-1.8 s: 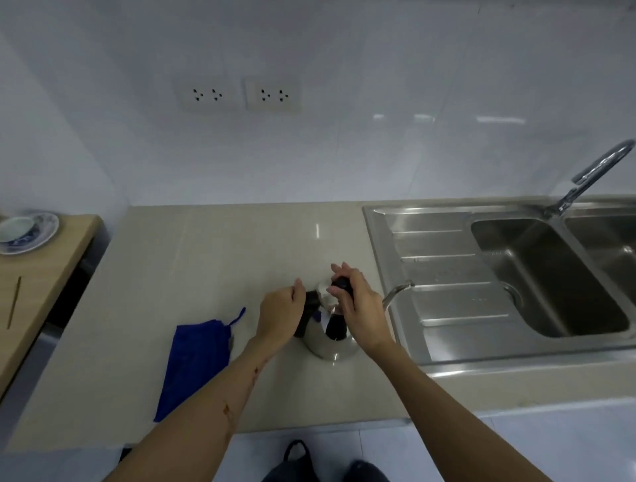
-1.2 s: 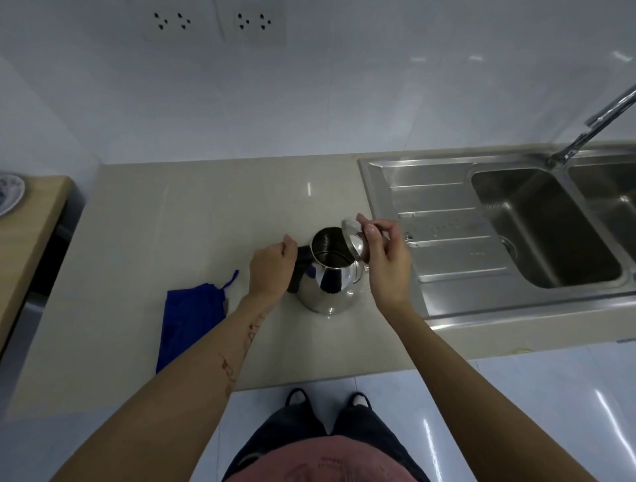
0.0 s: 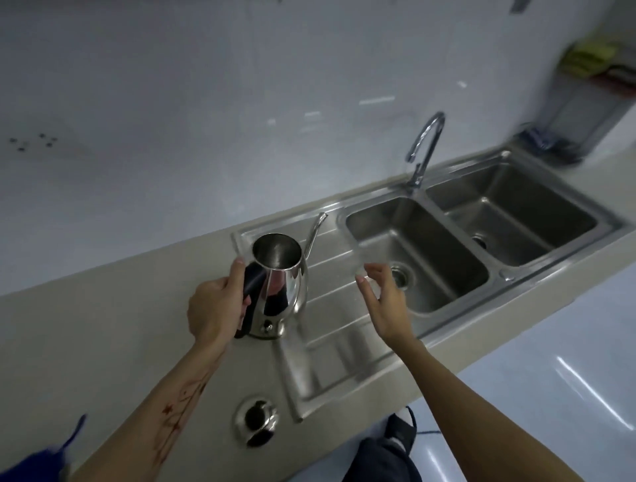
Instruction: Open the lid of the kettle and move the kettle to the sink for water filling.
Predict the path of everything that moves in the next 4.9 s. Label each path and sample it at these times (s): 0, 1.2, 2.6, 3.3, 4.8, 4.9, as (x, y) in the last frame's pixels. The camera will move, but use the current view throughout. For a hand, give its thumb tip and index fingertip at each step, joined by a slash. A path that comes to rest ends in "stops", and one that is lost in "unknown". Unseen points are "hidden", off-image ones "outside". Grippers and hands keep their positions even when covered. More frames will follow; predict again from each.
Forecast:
stainless steel gooseneck kettle: (275, 290) (410, 200) (401, 199) stops
left hand: (238, 256)/(248, 299) (385, 175)/(397, 193) (375, 176)/(385, 194) (376, 176)/(386, 195) (377, 179)/(386, 201) (380, 177)/(386, 202)
right hand: (359, 277)/(366, 267) (427, 186)/(417, 163) (411, 186)/(403, 162) (412, 186)/(405, 162) (409, 183)/(400, 160) (409, 183)/(400, 160)

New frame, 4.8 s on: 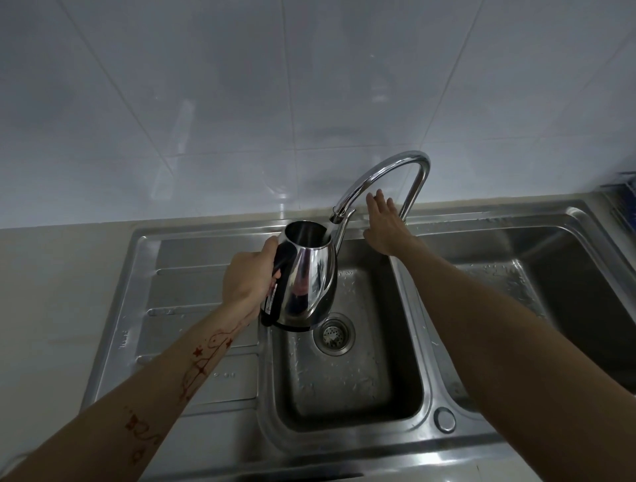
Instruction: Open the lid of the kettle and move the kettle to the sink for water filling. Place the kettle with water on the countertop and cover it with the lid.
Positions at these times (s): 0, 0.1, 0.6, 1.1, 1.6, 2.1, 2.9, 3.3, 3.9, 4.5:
stainless steel gooseneck kettle: (301, 278) (302, 280) (299, 276) (303, 275) (300, 282) (216, 336) outside outside outside outside
chrome faucet lever: hidden hidden hidden hidden (387, 221) (371, 240) hidden hidden hidden hidden
left hand: (274, 236)/(278, 270) (276, 235)/(278, 272) (268, 235)/(273, 273) (274, 233)/(280, 268) (269, 235)/(278, 267) (160, 308)/(171, 349) outside outside outside outside
right hand: (371, 231)/(372, 193) (371, 231)/(372, 193) (371, 231)/(372, 194) (375, 232)/(377, 198) (383, 259)/(383, 220) (299, 299)/(281, 282) outside outside outside/(1, 481) outside

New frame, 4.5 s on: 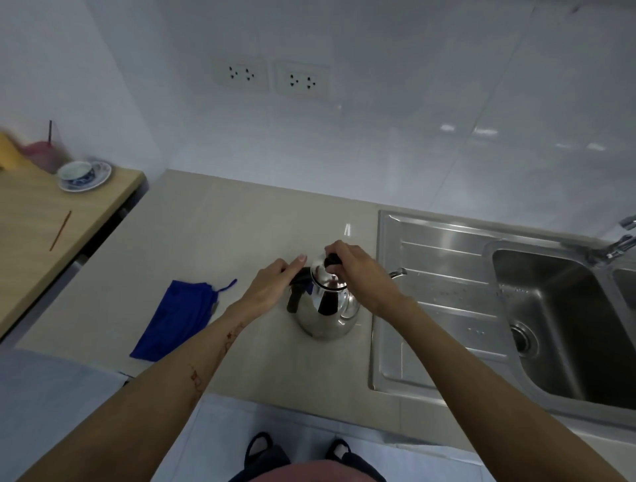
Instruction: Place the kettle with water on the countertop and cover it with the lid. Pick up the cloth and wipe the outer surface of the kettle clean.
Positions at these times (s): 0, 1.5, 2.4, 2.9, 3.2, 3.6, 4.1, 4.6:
stainless steel gooseneck kettle: (326, 306) (326, 306) (326, 306) (326, 306) (326, 306) (326, 306) (320, 305) (332, 257)
steel kettle lid with black knob: (330, 271) (328, 272) (339, 273) (339, 273) (339, 273) (338, 253) (337, 226) (335, 196)
blue cloth: (177, 319) (177, 319) (195, 323) (215, 318) (249, 287) (348, 265) (345, 261) (364, 234)
left hand: (302, 253)/(295, 277) (309, 267)/(290, 277) (144, 358)/(156, 339) (129, 343)/(141, 325) (186, 307)/(198, 291) (290, 252)/(290, 283) (299, 242)/(300, 271) (291, 221)/(295, 234)
right hand: (333, 266)/(331, 252) (322, 272)/(327, 250) (167, 324)/(188, 297) (195, 342)/(191, 306) (226, 298)/(218, 265) (327, 281)/(325, 247) (320, 282)/(320, 252) (357, 231)/(358, 199)

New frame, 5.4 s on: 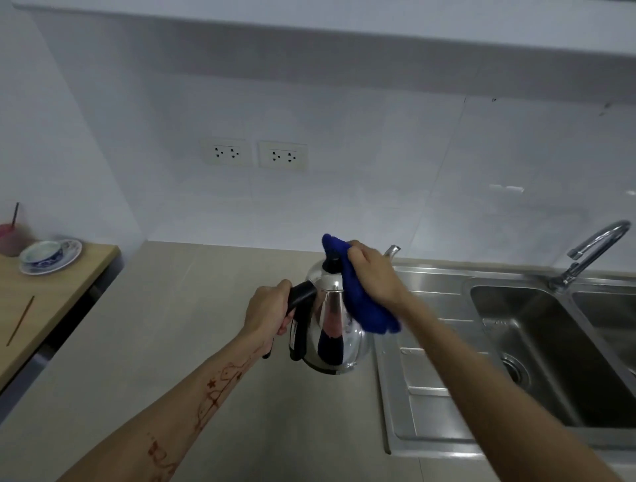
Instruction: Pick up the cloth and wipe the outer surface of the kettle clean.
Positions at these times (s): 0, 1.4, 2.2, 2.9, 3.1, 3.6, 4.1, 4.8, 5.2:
stainless steel gooseneck kettle: (332, 324) (324, 306) (326, 280) (329, 288) (327, 276) (322, 276) (317, 266) (319, 265) (319, 281)
steel kettle lid with black knob: (331, 270) (328, 239) (329, 212) (324, 198) (325, 210) (317, 203) (303, 196) (314, 206) (313, 208)
blue cloth: (360, 288) (338, 293) (351, 274) (350, 248) (349, 297) (351, 248) (343, 242) (328, 290) (355, 270)
left hand: (288, 290)/(294, 308) (287, 267)/(293, 278) (280, 235)/(283, 250) (277, 234)/(272, 250) (274, 235)/(268, 251) (272, 236)/(268, 253) (261, 227)/(254, 242) (266, 234)/(258, 245) (266, 233)/(255, 246)
right hand: (353, 249)/(342, 261) (329, 293)/(323, 260) (341, 279)/(327, 255) (322, 259)/(319, 223) (326, 316)/(329, 284) (327, 246)/(343, 205) (321, 232)/(333, 186) (301, 317)/(286, 285) (345, 288)/(347, 252)

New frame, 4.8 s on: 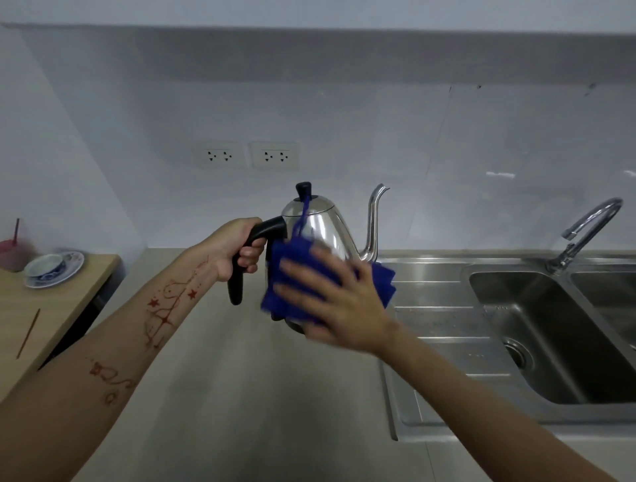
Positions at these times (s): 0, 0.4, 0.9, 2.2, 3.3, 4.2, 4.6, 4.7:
stainless steel gooseneck kettle: (315, 258) (316, 274) (323, 272) (322, 273) (336, 276) (322, 276) (321, 293) (323, 288)
steel kettle lid with black knob: (306, 202) (306, 203) (313, 206) (319, 207) (324, 212) (308, 213) (309, 227) (311, 227)
blue cloth: (323, 281) (347, 262) (391, 212) (368, 275) (395, 259) (364, 296) (361, 320) (368, 311)
left hand: (262, 231)/(254, 243) (261, 231)/(251, 244) (266, 231)/(258, 243) (271, 231)/(270, 248) (281, 241)/(282, 255) (265, 239)/(257, 257) (265, 251)/(257, 271) (267, 255)/(261, 275)
right hand: (299, 310)/(283, 280) (341, 279)/(340, 244) (383, 222)/(382, 191) (359, 262)/(357, 237) (387, 266)/(384, 238) (374, 250)/(396, 232) (384, 263)/(383, 265) (392, 255)/(384, 260)

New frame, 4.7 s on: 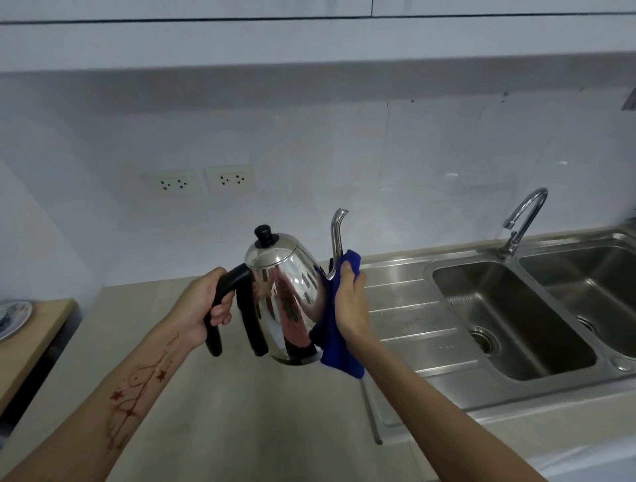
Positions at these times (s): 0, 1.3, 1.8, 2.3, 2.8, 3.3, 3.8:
stainless steel gooseneck kettle: (287, 304) (269, 312) (248, 335) (259, 339) (257, 286) (263, 283) (262, 280)
steel kettle lid with black knob: (268, 246) (258, 255) (242, 292) (254, 296) (255, 252) stops
blue cloth: (338, 320) (307, 377) (341, 407) (344, 415) stops
left hand: (228, 279)/(222, 300) (215, 284)/(212, 303) (203, 318)/(206, 330) (215, 311)/(215, 326) (222, 244)/(226, 269) (229, 245)/(234, 265) (228, 259)/(221, 259)
right hand: (349, 263)/(344, 268) (288, 380)/(260, 374) (319, 383)/(323, 369) (299, 335)/(298, 319) (286, 275)/(280, 280) (289, 278)/(284, 278) (286, 276)/(294, 270)

